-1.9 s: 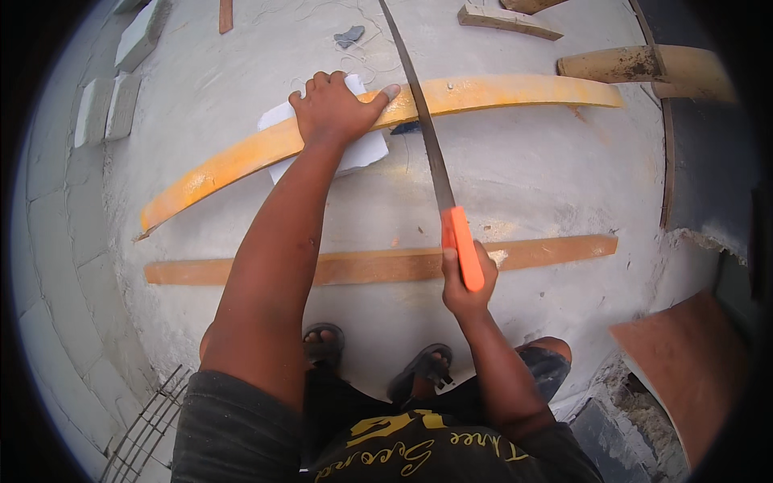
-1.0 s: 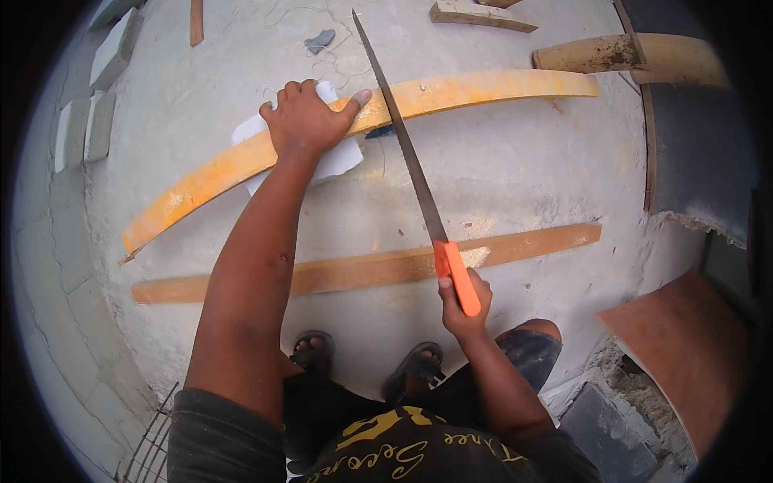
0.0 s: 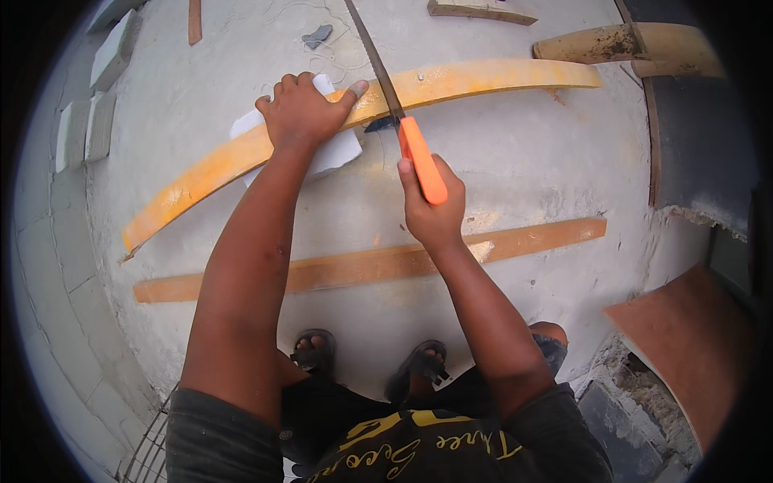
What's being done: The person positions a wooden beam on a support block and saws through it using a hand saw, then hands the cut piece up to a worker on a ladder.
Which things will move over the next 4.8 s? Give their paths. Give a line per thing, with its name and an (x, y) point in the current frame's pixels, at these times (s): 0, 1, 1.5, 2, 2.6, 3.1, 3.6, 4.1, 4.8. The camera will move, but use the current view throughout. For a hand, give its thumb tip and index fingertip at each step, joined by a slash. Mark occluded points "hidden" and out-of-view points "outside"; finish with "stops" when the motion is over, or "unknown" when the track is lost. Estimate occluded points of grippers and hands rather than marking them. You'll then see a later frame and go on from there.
hand saw with orange handle: (395, 109) (404, 117) (413, 155) (422, 183) (430, 205) (414, 157) (396, 101) (394, 97) (431, 237)
right hand: (410, 183)/(422, 204) (417, 189)/(423, 207) (424, 232)/(433, 244) (431, 252)/(435, 256) (434, 260)/(439, 263) (422, 226)/(430, 240) (411, 183)/(424, 204) (408, 173)/(424, 195) (435, 294)/(438, 293)

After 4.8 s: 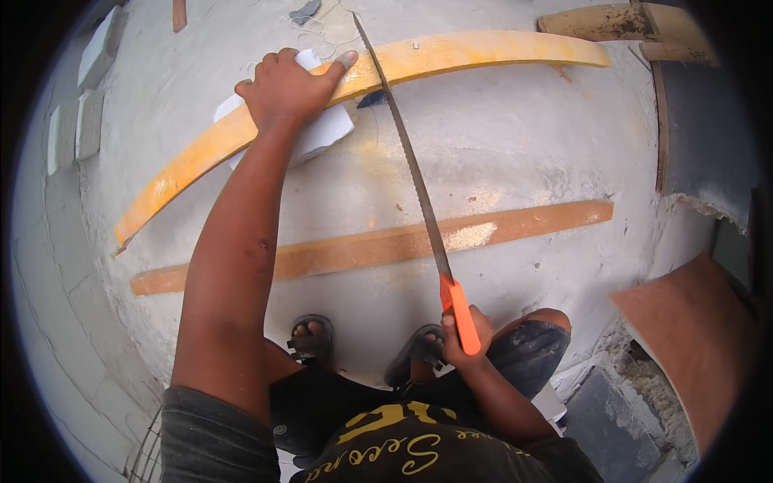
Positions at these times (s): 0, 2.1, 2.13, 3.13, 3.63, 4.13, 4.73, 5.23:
hand saw with orange handle: (429, 217) (400, 97) (402, 102) (430, 198) (437, 216) (435, 199) (391, 64) (389, 74)
right hand: (433, 279)/(437, 278) (413, 177)/(426, 196) (415, 178)/(428, 197) (443, 258)/(445, 259) (444, 284)/(449, 289) (445, 263)/(449, 270) (402, 128)/(407, 143) (409, 152)/(416, 165)

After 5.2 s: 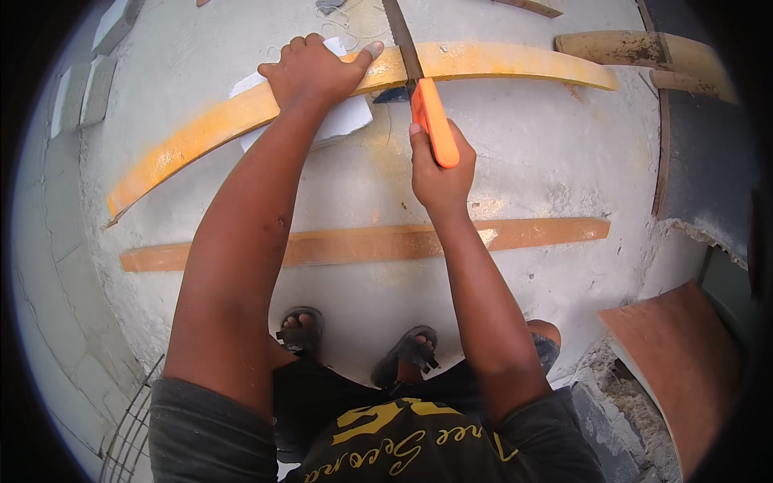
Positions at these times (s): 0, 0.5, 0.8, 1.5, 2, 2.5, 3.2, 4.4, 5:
hand saw with orange handle: (413, 72) (429, 121) (431, 124) (439, 199) (439, 215) (457, 214) (427, 99) (430, 164) (417, 85)
right hand: (424, 152)/(429, 165) (435, 189)/(438, 200) (441, 191)/(443, 200) (442, 263)/(447, 276) (446, 288)/(447, 291) (459, 279)/(462, 291) (444, 201)/(446, 201) (444, 244)/(449, 252) (439, 163)/(446, 174)

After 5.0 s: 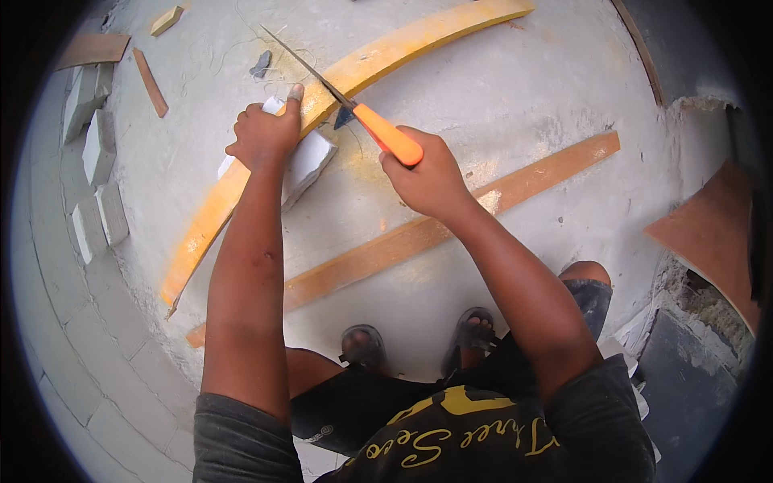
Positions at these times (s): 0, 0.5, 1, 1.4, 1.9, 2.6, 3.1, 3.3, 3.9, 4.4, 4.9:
hand saw with orange handle: (344, 103) (362, 119) (390, 146) (355, 112) (541, 130) (525, 149) stops
yellow wooden beam with bark edge: (225, 193) (227, 191) (228, 193) (226, 197) (228, 194) (233, 191) (233, 203) (231, 207) (211, 210) hidden hidden
yellow wooden beam piece: (429, 31) (429, 31) (429, 31) (429, 31) (429, 31) (429, 31) (402, 37) outside (717, 280) hidden hidden
left hand: (300, 92)/(256, 111) (297, 92)/(255, 110) (298, 90)/(255, 110) (300, 91)/(254, 110) (297, 91)/(263, 108) (300, 90)/(279, 119) (309, 84)/(290, 109) (313, 79)/(288, 100) (283, 142)/(247, 108) unknown
right hand: (392, 157)/(405, 163) (407, 180)/(414, 186) (431, 205)/(439, 209) (392, 170)/(405, 174) (589, 221)/(599, 223) (467, 86)/(469, 70) (419, 53)/(402, 31) (475, 12)/outside (746, 270)/(743, 226) unknown

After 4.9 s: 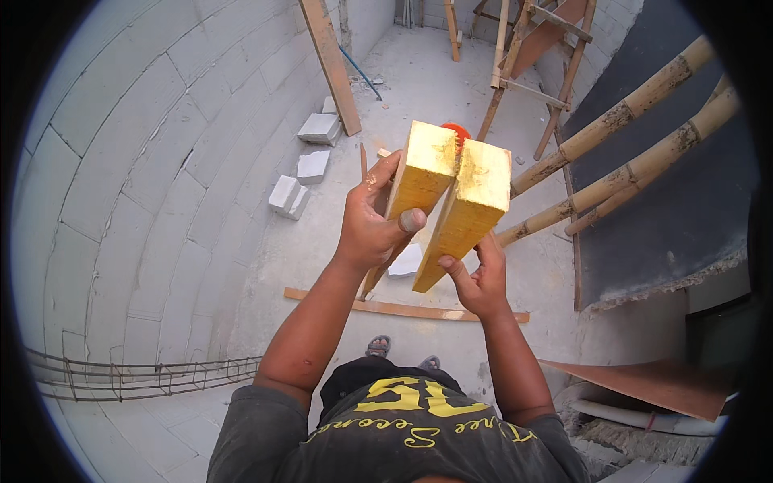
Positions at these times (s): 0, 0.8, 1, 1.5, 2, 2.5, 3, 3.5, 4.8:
yellow wooden beam with bark edge: (411, 193) (466, 99) (473, 77) (393, 34) outside outside (441, 2) outside outside
yellow wooden beam piece: (465, 211) (521, 112) (527, 79) (424, 26) outside outside outside outside outside
left hand: (438, 224)/(416, 154) (528, 112)/(468, 40) (527, 95)/(479, 43) (420, 32)/(397, 17) outside outside (409, 23)/(417, 41) (417, 32)/(416, 38) outside/(417, 1)
right hand: (437, 256)/(462, 207) (470, 164)/(494, 105) (487, 143)/(500, 92) (412, 74)/(427, 53) (362, 40)/(373, 25) (379, 30)/(365, 36) (468, 2)/(436, 0) (479, 0)/outside outside

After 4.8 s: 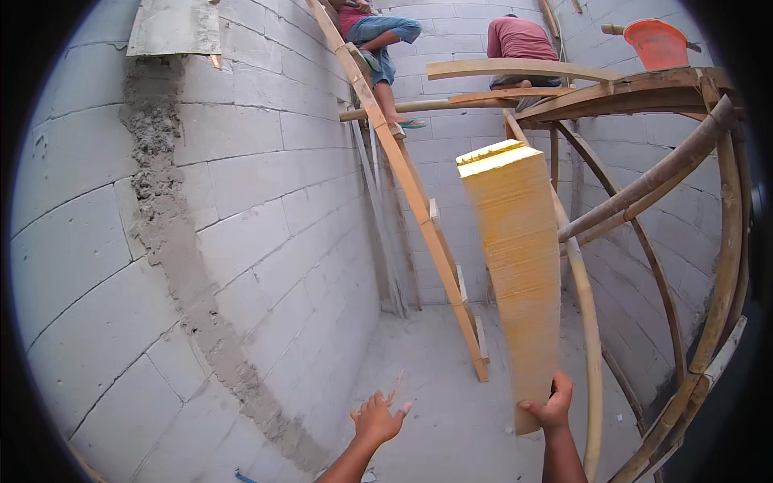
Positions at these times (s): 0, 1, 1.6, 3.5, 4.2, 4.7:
yellow wooden beam with bark edge: (481, 155) (414, 203) (433, 135) (387, 70) (399, 43) (399, 43)
yellow wooden beam piece: (522, 278) (395, 221) (444, 134) (395, 58) (439, 123) (456, 246)
left hand: (418, 404)/(397, 405) (419, 247)/(420, 243) (390, 214)/(377, 217) (353, 431)/(351, 440) (349, 426)/(347, 433) (354, 418)/(352, 424)
right hand: (517, 401)/(530, 367) (430, 323)/(445, 294) (452, 173)/(443, 174) (396, 70)/(393, 69) (441, 163)/(444, 153) (460, 300)/(469, 292)

